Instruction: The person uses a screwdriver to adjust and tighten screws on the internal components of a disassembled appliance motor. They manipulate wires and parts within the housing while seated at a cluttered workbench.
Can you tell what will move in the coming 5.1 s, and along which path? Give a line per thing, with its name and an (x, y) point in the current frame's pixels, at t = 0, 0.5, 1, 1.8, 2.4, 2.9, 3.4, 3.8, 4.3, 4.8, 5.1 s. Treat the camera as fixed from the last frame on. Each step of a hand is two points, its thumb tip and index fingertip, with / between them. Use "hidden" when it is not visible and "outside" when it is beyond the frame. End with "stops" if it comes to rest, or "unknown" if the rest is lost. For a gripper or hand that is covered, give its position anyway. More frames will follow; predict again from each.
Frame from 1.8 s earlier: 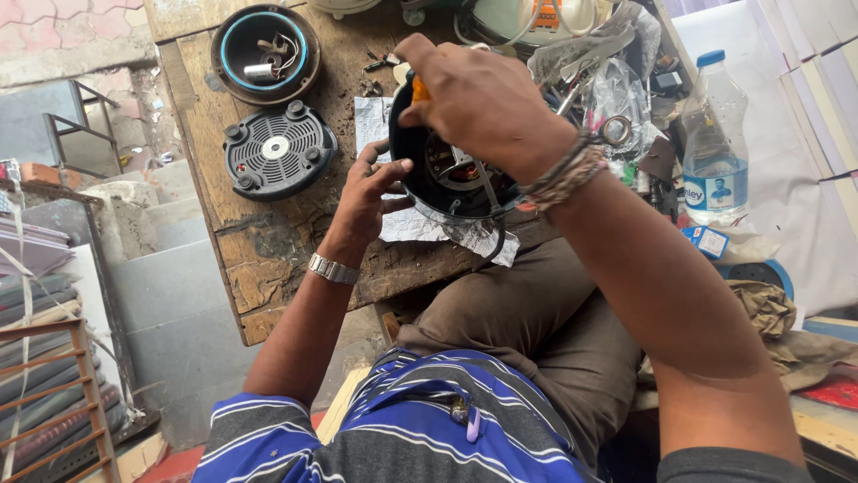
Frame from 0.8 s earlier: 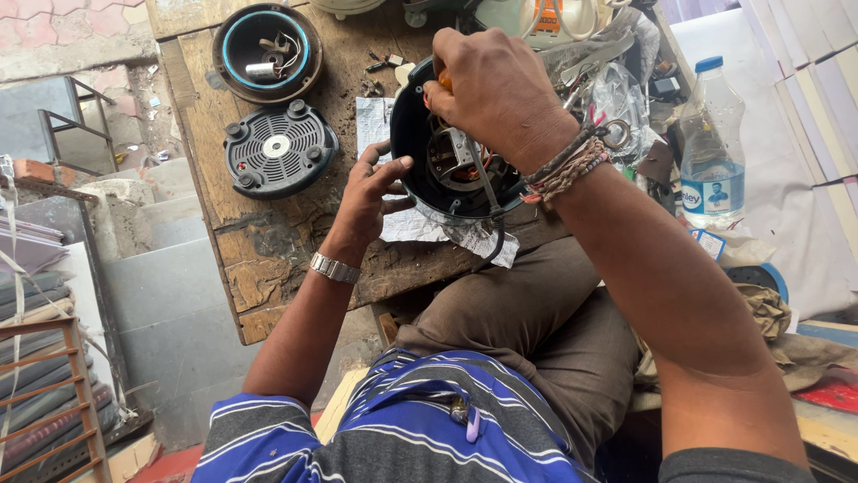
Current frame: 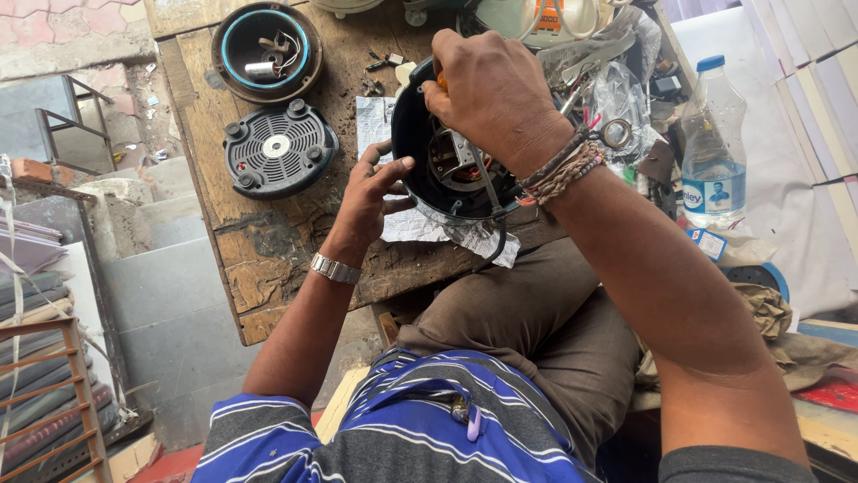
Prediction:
orange-handled screwdriver: (441, 82) (425, 75) (434, 80) (451, 90) (444, 91) (448, 88) (452, 84) (432, 88) (411, 108) (408, 197) (452, 170)
left hand: (407, 163)/(401, 145) (405, 166)/(400, 147) (402, 167)/(400, 147) (395, 168)/(397, 151) (396, 168)/(400, 153) (397, 171)/(398, 155) (398, 170)/(398, 155) (397, 170)/(398, 154) (393, 165)/(395, 150) (398, 178)/(353, 118) (393, 141)/(364, 90)
right hand: (424, 85)/(452, 73) (409, 83)/(452, 66) (392, 80)/(435, 70) (434, 103)/(437, 44) (429, 99)/(430, 54) (430, 96)/(436, 49) (434, 94)/(441, 45) (410, 96)/(411, 47) (408, 95)/(396, 62) (425, 210)/(399, 167) (445, 188)/(458, 154)

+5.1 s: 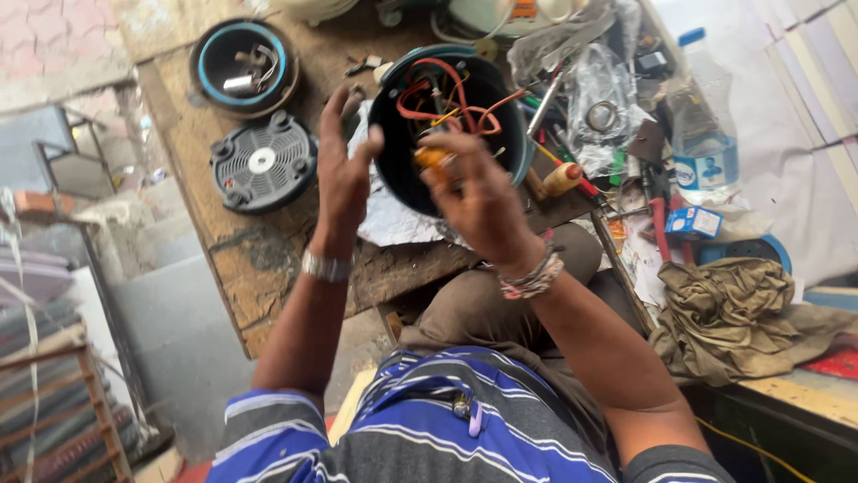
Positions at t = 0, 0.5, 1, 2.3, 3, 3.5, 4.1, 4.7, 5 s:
orange-handled screwdriver: (430, 158) (472, 140) (407, 119) (392, 114) (384, 118) hidden hidden (377, 121) (389, 118)
left hand: (375, 138)/(343, 91) (372, 138)/(394, 135) (404, 149)/(405, 125) (398, 140)/(397, 125) (388, 141)/(388, 127) (391, 143)/(387, 143) (388, 139)/(385, 146) (394, 129)/(391, 112) (405, 129)/(400, 115)
right hand: (426, 178)/(433, 142) (460, 149)/(491, 96) (401, 137)/(374, 78) (386, 132)/(360, 89) (366, 136)/(350, 85) (324, 118)/(312, 128) (374, 136)/(376, 120) (411, 96)/outside (536, 124)/(551, 65)

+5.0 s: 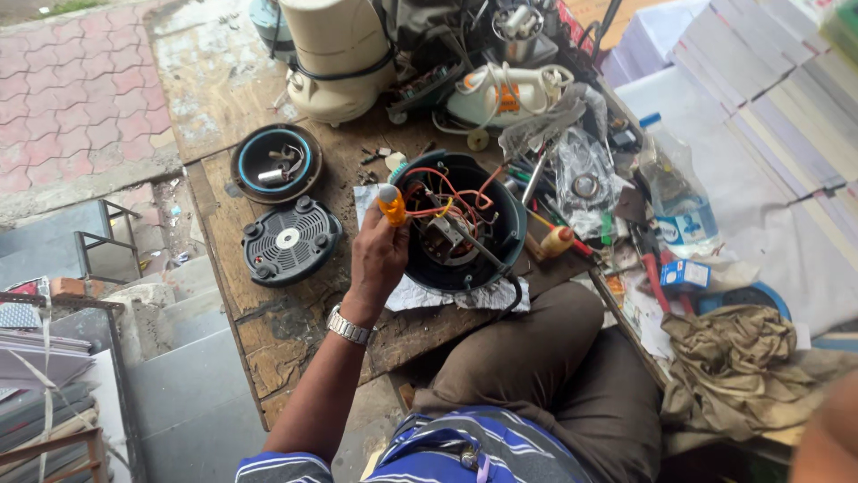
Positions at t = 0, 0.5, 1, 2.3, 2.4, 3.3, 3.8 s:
orange-handled screwdriver: (394, 211) (390, 212) (423, 248) (388, 214) (385, 212) (398, 214) (405, 216)
dark teal motor housing with wires: (454, 223) (454, 223) (454, 223) (454, 223) (454, 223) (454, 223) (443, 239)
left hand: (408, 218)/(404, 207) (407, 219)/(402, 211) (424, 250)/(417, 242) (395, 233)/(390, 231) (399, 234)/(390, 225) (395, 228)/(391, 225) (396, 234)/(398, 217)
right hand: (512, 210)/(520, 165) (542, 261)/(537, 219) (504, 228)/(502, 194) (342, 190)/(350, 203) (353, 195)/(354, 194) (365, 218)/(353, 203) (412, 203)/(397, 187)

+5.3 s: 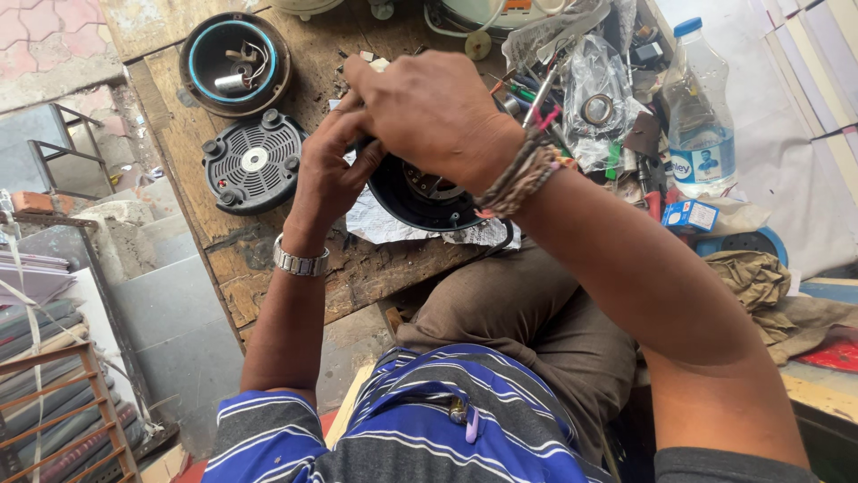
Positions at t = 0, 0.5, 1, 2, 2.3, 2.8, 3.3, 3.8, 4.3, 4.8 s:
left hand: (392, 144)/(383, 129) (386, 133)/(378, 111) (394, 147)/(390, 123) (392, 145)/(385, 130) (393, 146)/(385, 138) (388, 146)/(388, 136) (394, 149)/(394, 130) (394, 146)/(392, 134) stops
right hand: (366, 104)/(372, 84) (356, 120)/(335, 90) (361, 120)/(345, 96) (359, 123)/(346, 92) (351, 121)/(360, 95) (375, 123)/(356, 85) (372, 121)/(358, 86) (370, 124)/(354, 83) (374, 125)/(349, 76) (369, 128)/(346, 79)

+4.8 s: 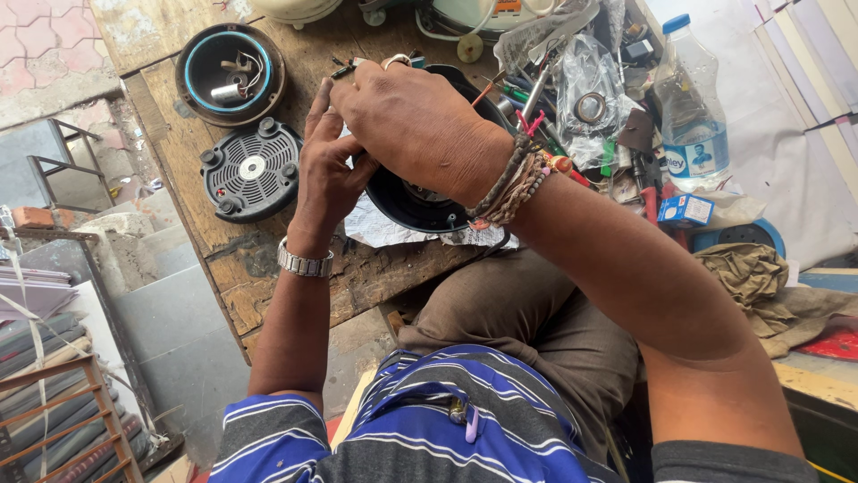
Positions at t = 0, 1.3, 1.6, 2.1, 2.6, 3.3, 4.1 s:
right hand: (364, 130)/(339, 82) (362, 137)/(345, 97) (348, 123)/(347, 103) (348, 127)/(338, 110) (355, 128)/(329, 103) (353, 127)/(339, 93) (370, 133)/(372, 106)

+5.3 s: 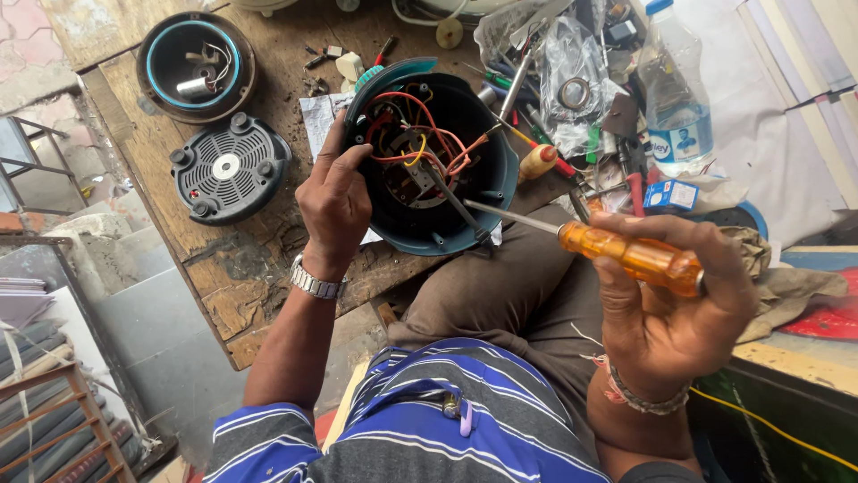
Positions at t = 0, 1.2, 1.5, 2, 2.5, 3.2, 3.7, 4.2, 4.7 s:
orange-handled screwdriver: (603, 244) (489, 268) (478, 263) (472, 261) (449, 258) hidden hidden hidden hidden
dark teal motor housing with wires: (429, 158) (434, 174) (435, 172) (435, 170) (435, 171) (420, 141) (415, 135) stops
left hand: (347, 166)/(362, 147) (358, 180)/(370, 171) (359, 177)/(369, 168) (360, 174)/(369, 168) (356, 180)/(370, 171) (367, 152)/(362, 132) (405, 214)/(390, 179) (419, 210)/(402, 177) (416, 207)/(409, 176)
right hand: (604, 263)/(685, 223) (486, 280)/(514, 258) (473, 276)/(498, 255) (451, 279)/(486, 252) (432, 277)/(450, 257) (356, 226)/(387, 193) (386, 188)/(387, 168) (387, 231)/(361, 198) (397, 187)/(390, 169)

